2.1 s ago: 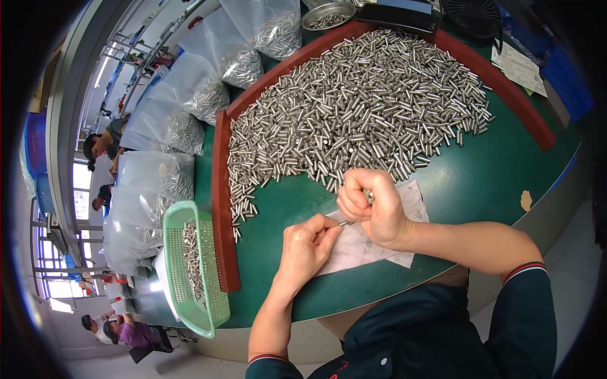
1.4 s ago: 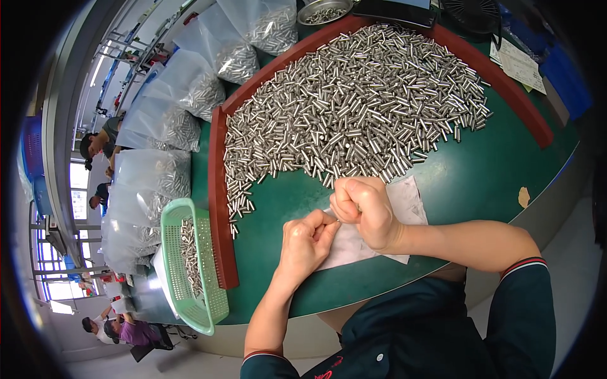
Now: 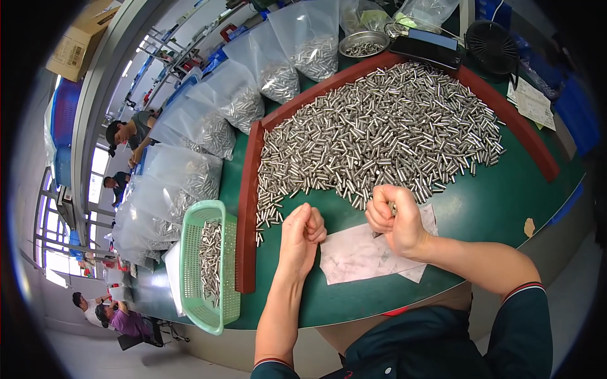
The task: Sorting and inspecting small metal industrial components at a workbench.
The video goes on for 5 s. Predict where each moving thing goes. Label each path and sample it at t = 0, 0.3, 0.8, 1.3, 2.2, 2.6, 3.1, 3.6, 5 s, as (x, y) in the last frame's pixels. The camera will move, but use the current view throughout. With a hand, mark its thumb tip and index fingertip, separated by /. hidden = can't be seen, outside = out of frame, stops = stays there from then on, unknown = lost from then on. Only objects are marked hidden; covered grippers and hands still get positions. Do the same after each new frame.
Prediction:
hand deburring tool: (390, 214) (390, 213) (391, 212) (391, 211) (391, 209) (391, 208) (393, 210) (390, 214) (385, 226)
small steel pin: hidden hidden (342, 205) (331, 217) (318, 223) hidden hidden hidden hidden
left hand: (306, 207)/(313, 224) (329, 203)/(329, 193) (333, 210)/(333, 203) (324, 218)/(329, 214) (307, 207)/(322, 211) (333, 206)/(336, 204) (208, 239)/(207, 232) (325, 132)/(316, 117) (353, 195)/(337, 165)

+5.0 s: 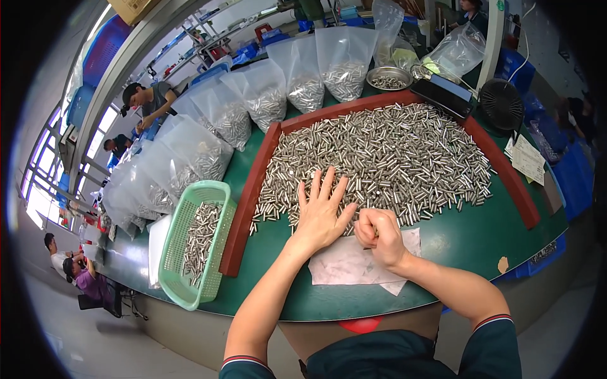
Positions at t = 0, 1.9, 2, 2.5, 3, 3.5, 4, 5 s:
small steel pin: hidden (329, 227) (331, 228) (353, 246) (355, 246) (354, 247) (347, 241) (332, 230)
left hand: (349, 207)/(341, 178) (324, 229)/(329, 221) (326, 230)/(330, 221) (348, 249)/(347, 245) (348, 250)/(348, 245) (348, 250)/(348, 246) (348, 249)/(348, 244) (326, 227)/(333, 224)

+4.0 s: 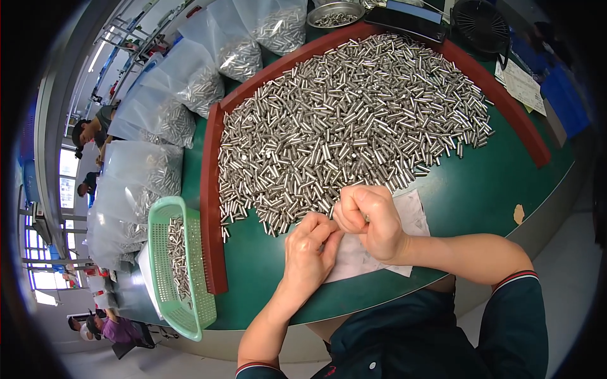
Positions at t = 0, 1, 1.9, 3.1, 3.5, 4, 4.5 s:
small steel pin: (332, 225) (310, 218) hidden hidden hidden hidden hidden
left hand: (336, 232)/(335, 227) (301, 217)/(310, 210) (317, 218)/(320, 207) (321, 209)/(320, 204) (334, 234)/(330, 231) stops
right hand: (353, 194)/(362, 223) (352, 196)/(364, 225) (356, 181)/(367, 213) (354, 178)/(363, 211) (356, 177)/(363, 211) (365, 178)/(369, 212) (362, 184)/(368, 216)

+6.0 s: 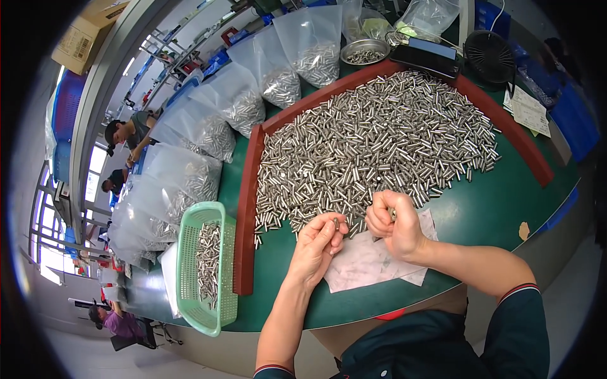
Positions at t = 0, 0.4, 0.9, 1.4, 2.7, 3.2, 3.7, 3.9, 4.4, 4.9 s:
small steel pin: hidden hidden hidden (362, 245) (361, 246) (353, 241) (344, 231) (342, 228) hidden hidden
left hand: (329, 222)/(340, 218) (326, 221)/(341, 215) (350, 241)/(342, 238) (354, 250)/(350, 249) (355, 251)/(352, 250) (349, 243)/(348, 240) (337, 231)/(347, 225) (335, 227)/(349, 222) (336, 231)/(336, 239) (352, 230)/(349, 228)

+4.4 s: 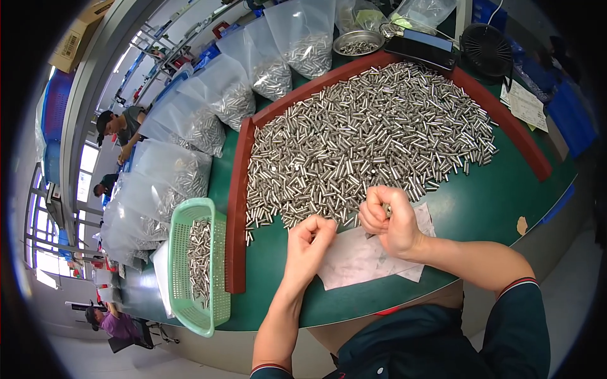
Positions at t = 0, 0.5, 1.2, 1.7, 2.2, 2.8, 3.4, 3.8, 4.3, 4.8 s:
hand deburring tool: (385, 214) (384, 214) (384, 213) (385, 212) (385, 213) (382, 212) (380, 219) (379, 221) (379, 222) (373, 234)
small steel pin: hidden hidden (338, 222) (332, 223) (327, 224) (343, 235) (356, 244) (357, 245) (357, 245) (347, 237)
left hand: (330, 225)/(330, 234) (346, 224)/(343, 223) (331, 222)/(335, 218) (325, 219)/(333, 220) (321, 218)/(327, 221) (363, 246)/(357, 234) (351, 249)/(344, 248) stops

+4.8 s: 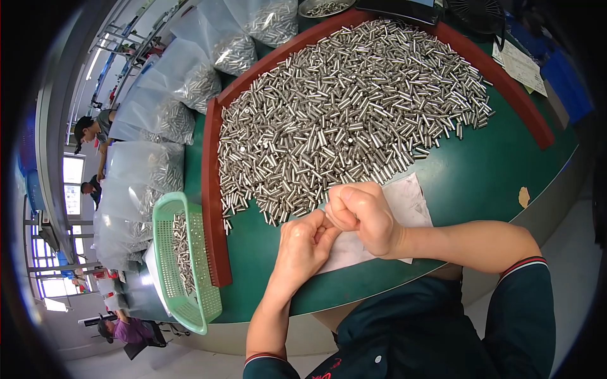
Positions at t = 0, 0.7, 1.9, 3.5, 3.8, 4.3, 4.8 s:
hand deburring tool: (353, 216) (368, 192) hidden (367, 197) (364, 204) (371, 195) (368, 191)
small steel pin: (327, 217) (307, 206) hidden hidden hidden hidden hidden
small steel pin: hidden hidden hidden (345, 220) (344, 221) (327, 211) (303, 199)
left hand: (335, 227)/(327, 230) (295, 205)/(308, 195) (327, 204)/(326, 198) (339, 226)/(332, 228) (339, 226)/(333, 229) (322, 217)/(320, 217) (294, 200)/(308, 193)
right hand: (342, 193)/(354, 220) (352, 164)/(367, 194) unknown

